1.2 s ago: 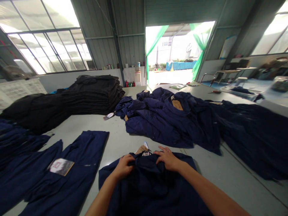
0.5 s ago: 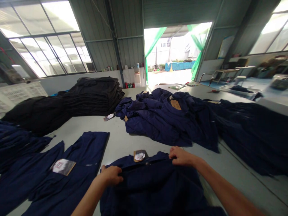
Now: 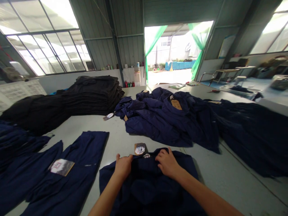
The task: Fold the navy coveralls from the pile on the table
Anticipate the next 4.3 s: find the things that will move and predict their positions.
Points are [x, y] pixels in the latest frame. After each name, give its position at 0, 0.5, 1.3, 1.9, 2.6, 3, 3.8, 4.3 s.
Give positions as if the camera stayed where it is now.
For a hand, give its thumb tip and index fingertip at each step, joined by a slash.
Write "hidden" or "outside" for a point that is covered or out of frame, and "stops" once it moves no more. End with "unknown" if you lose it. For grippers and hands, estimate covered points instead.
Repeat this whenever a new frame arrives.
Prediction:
navy coveralls with hang tag: [148, 186] [149, 186] [150, 187] [149, 184] [147, 171] [148, 170] stops
left hand: [129, 161]/[133, 161] [143, 190]/[143, 164] [144, 181]/[142, 164] [135, 152]/[135, 150] [144, 146]/[146, 145] [146, 144]/[147, 145] [146, 144]/[148, 145] [145, 139]/[146, 141]
right hand: [160, 164]/[156, 162] [154, 176]/[153, 162] [156, 175]/[153, 162] [151, 154]/[148, 150] [152, 141]/[151, 142] [155, 147]/[152, 145] [157, 143]/[153, 142] [151, 140]/[150, 141]

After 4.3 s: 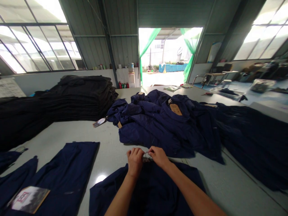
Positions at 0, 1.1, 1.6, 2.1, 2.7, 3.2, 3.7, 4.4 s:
navy coveralls with hang tag: [148, 192] [147, 192] [148, 191] outside outside outside outside outside
left hand: [143, 152]/[144, 154] [140, 155]/[140, 157] [142, 158]/[144, 160] [138, 183]/[141, 174] outside/[142, 205] outside outside [100, 209]/[104, 211]
right hand: [150, 152]/[148, 153] [146, 158]/[144, 159] [152, 150]/[150, 154] [158, 178]/[156, 167] outside/[157, 208] outside outside outside

